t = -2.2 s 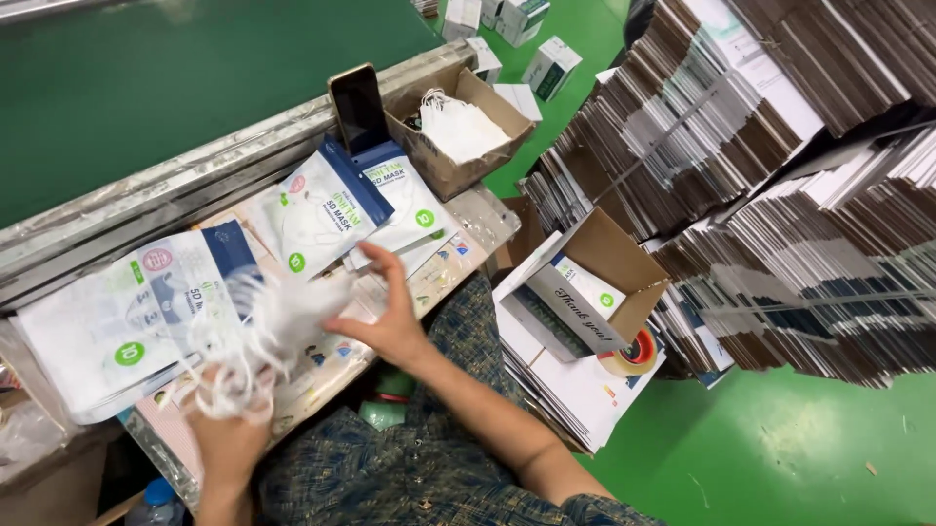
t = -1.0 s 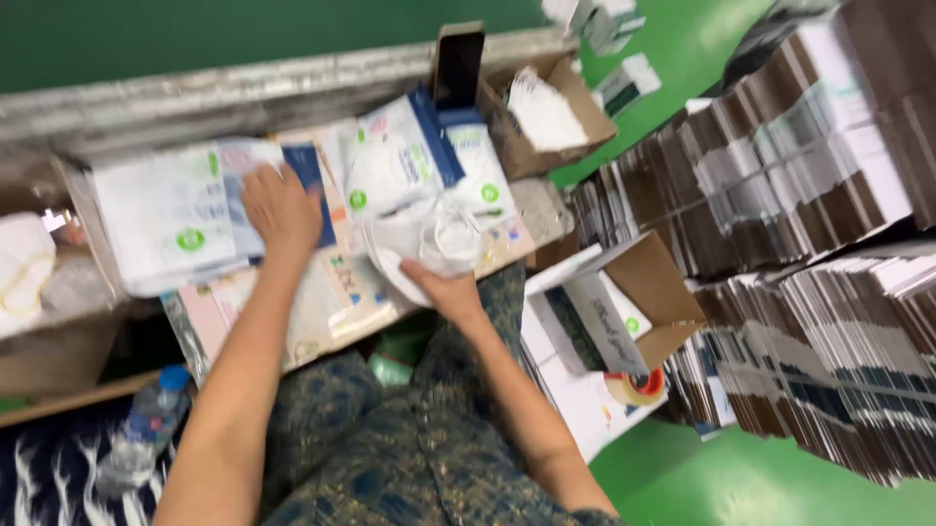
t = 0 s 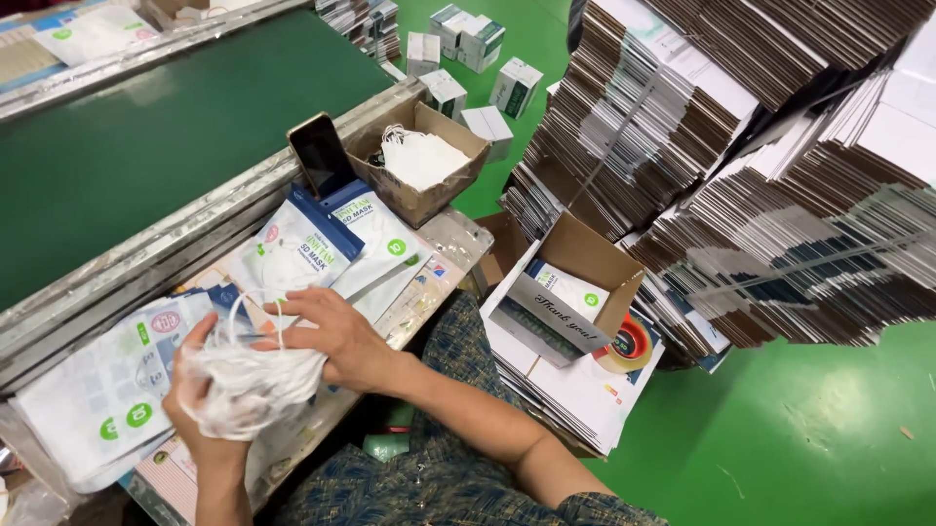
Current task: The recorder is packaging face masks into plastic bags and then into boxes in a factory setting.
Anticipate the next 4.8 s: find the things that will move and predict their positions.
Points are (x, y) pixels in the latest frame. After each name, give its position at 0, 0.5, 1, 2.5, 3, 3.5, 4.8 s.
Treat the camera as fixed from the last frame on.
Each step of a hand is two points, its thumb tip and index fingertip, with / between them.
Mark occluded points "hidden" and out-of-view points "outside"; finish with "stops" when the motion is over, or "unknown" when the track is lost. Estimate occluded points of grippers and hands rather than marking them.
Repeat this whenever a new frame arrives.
bunch of white face masks: (252, 383) (311, 350) hidden hidden hidden hidden hidden
white and blue mask bag: (241, 402) (313, 357) (309, 374) (303, 234) (347, 249) (358, 282) hidden
stack of filled mask bags: (325, 248) (325, 248) (325, 248) (325, 248) (330, 239) (337, 255) (600, 250)
left hand: (264, 358)/(220, 327) (335, 378)/(312, 331) (324, 372)/(317, 357) (299, 239)/(285, 206) (331, 241)/(271, 242) (345, 281)/(241, 267) (551, 310)/(518, 251)
right hand: (287, 366)/(273, 331) (357, 373)/(335, 356) (347, 369)/(338, 340) unknown

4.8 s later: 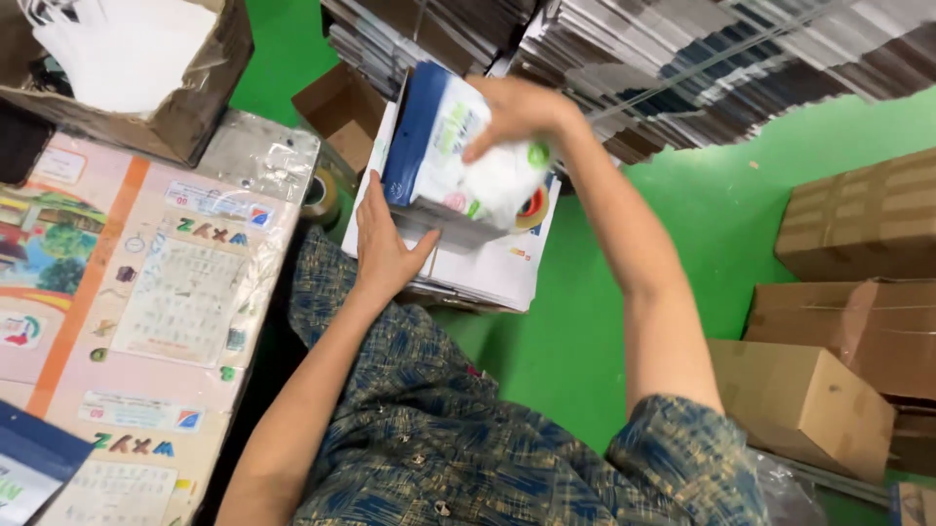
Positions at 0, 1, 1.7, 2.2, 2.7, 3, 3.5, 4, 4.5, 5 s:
stack of filled mask bags: (468, 150) (438, 160) (451, 165) (447, 157) hidden hidden hidden hidden hidden hidden
white printed thank-you box: (456, 212) (445, 194) (457, 163) (452, 149) (455, 154) (458, 157) (454, 159) (473, 205) (470, 213) (473, 220)
orange tape dispenser: (532, 207) (532, 207) (532, 207) (532, 207) (532, 207) (532, 207) (531, 182) (582, 183) (520, 191) (528, 214)
left hand: (435, 234)/(366, 173) (433, 257)/(373, 192) (402, 225)/(375, 170) (408, 144)/(389, 116) (451, 187)/(410, 127) (446, 160)/(385, 101) (424, 145)/(386, 112) (470, 162)/(458, 119) (468, 114)/(467, 138) (466, 131)/(458, 138)
right hand: (460, 154)/(463, 89) (461, 179)/(476, 111) (445, 193)/(447, 161) (516, 141)/(516, 128) (469, 140)/(469, 142) (478, 172)/(483, 145) (509, 209)/(526, 180) (604, 201)/(603, 185) (554, 204)/(544, 190) (550, 216)/(543, 202)

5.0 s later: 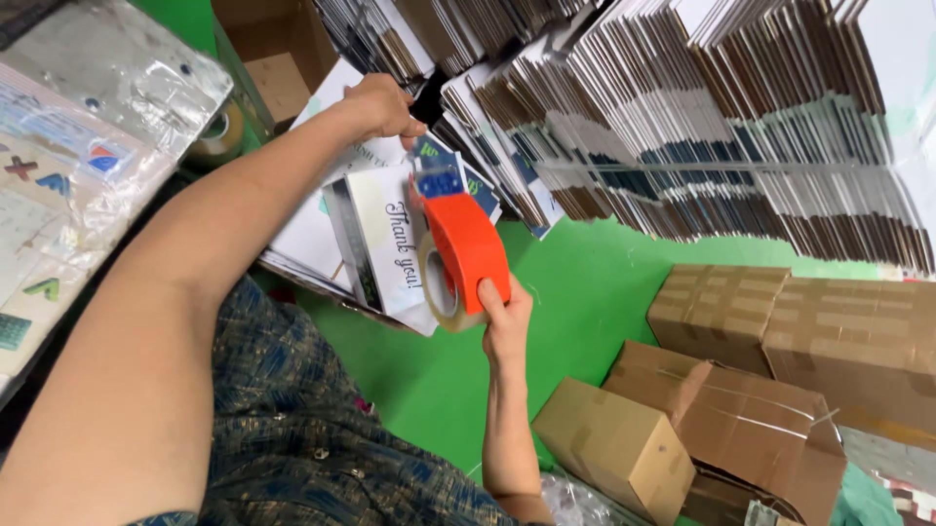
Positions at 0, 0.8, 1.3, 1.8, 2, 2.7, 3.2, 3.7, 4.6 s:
white printed thank-you box: (398, 241) (387, 226) (396, 230) (397, 209) (403, 233) hidden hidden hidden hidden
orange tape dispenser: (458, 251) (445, 228) (467, 397) (462, 365) (464, 381) (456, 369) (477, 342) (442, 234) (476, 296)
white printed thank-you box: hidden hidden hidden (305, 194) (305, 194) (305, 194) (386, 221) (383, 209) (421, 213)
left hand: (426, 133)/(413, 135) (374, 171)/(386, 144) (383, 198)/(386, 162) (401, 243)/(430, 209) (376, 263)/(424, 227) (395, 165)/(426, 124) (328, 254)/(375, 230) (378, 200)/(359, 181) (364, 107)/(349, 110)
right hand: (484, 272)/(480, 250) (481, 234)/(470, 227) (484, 425)/(484, 400) (456, 387)/(470, 371) (468, 402)/(475, 390) (466, 401)/(468, 384) (465, 360)/(481, 360) (413, 249)/(446, 226) (487, 252)/(514, 186)

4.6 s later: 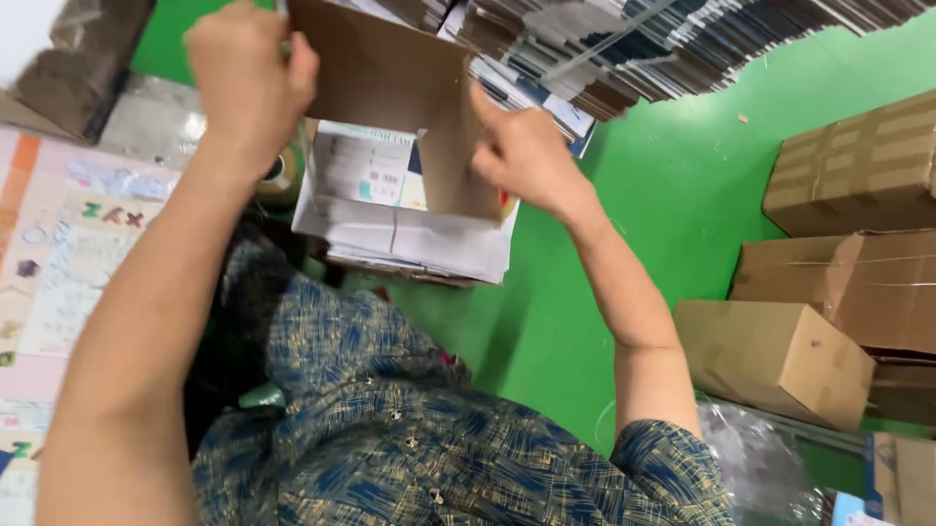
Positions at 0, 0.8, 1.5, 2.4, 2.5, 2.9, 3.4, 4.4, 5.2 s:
orange tape dispenser: (505, 197) (505, 197) (490, 163) (369, 121) (370, 121) (376, 110) (385, 115) (494, 136) (469, 244)
white printed thank-you box: (392, 124) (386, 148) (386, 151) (392, 179) (393, 179) (397, 174) (393, 174) (396, 143) (400, 124)
left hand: (306, 60)/(298, 68) (387, 156)/(295, 62) (360, 133)/(285, 60) (260, 95)/(306, 103) (261, 99)/(313, 107) (326, 141)/(312, 115) (326, 164)/(266, 115) (375, 229)/(385, 145) (304, 193)/(246, 151)
right hand: (472, 138)/(467, 66) (443, 103)/(451, 63) (472, 183)/(487, 173) (391, 87)/(390, 103) (388, 88)/(389, 102) (389, 81)/(393, 96) (409, 99)/(413, 111) (467, 181)/(483, 153) (451, 139)/(458, 106)

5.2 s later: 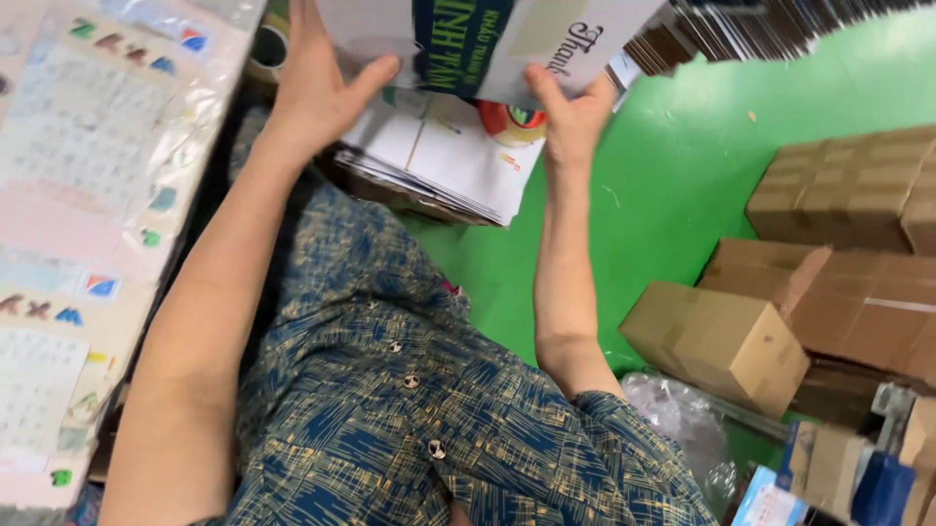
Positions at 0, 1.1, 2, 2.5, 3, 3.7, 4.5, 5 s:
white printed thank-you box: (475, 41) (439, 96) stops
bunch of white face masks: hidden hidden outside (26, 246) (87, 274) outside outside (11, 295)
white and blue mask bag: hidden outside outside outside outside outside outside (97, 282)
right hand: (541, 76)/(554, 44) (32, 121)/outside (13, 132)/(17, 68) (117, 252)/(45, 168) (87, 284)/outside (27, 272)/(8, 191) outside (151, 288)/(113, 271)

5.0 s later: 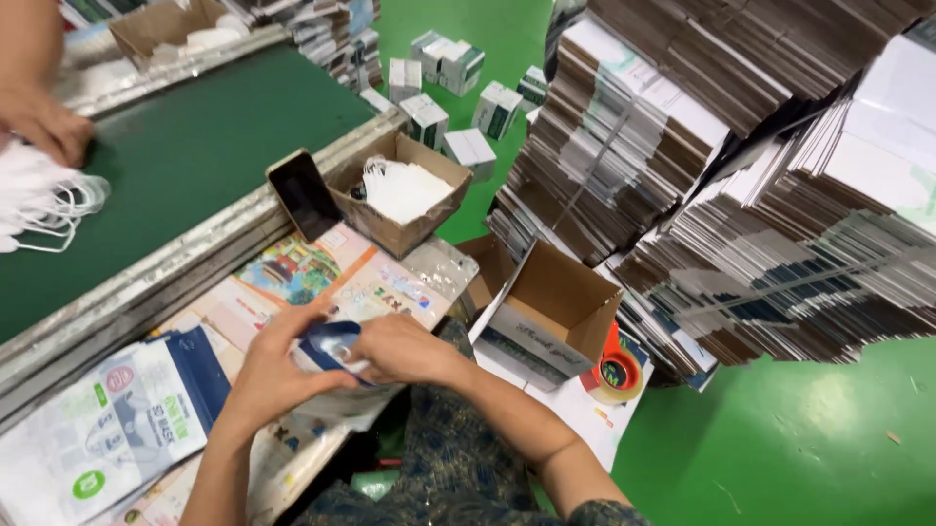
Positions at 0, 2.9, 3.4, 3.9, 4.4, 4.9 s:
white and blue mask bag: (344, 373) (294, 276) stops
bunch of white face masks: hidden hidden outside outside (153, 342) (297, 283)
left hand: (339, 370)/(310, 301) (277, 338)/(265, 312) (103, 304)/(44, 275) outside (178, 353)/(165, 322) (265, 368)/(265, 331)

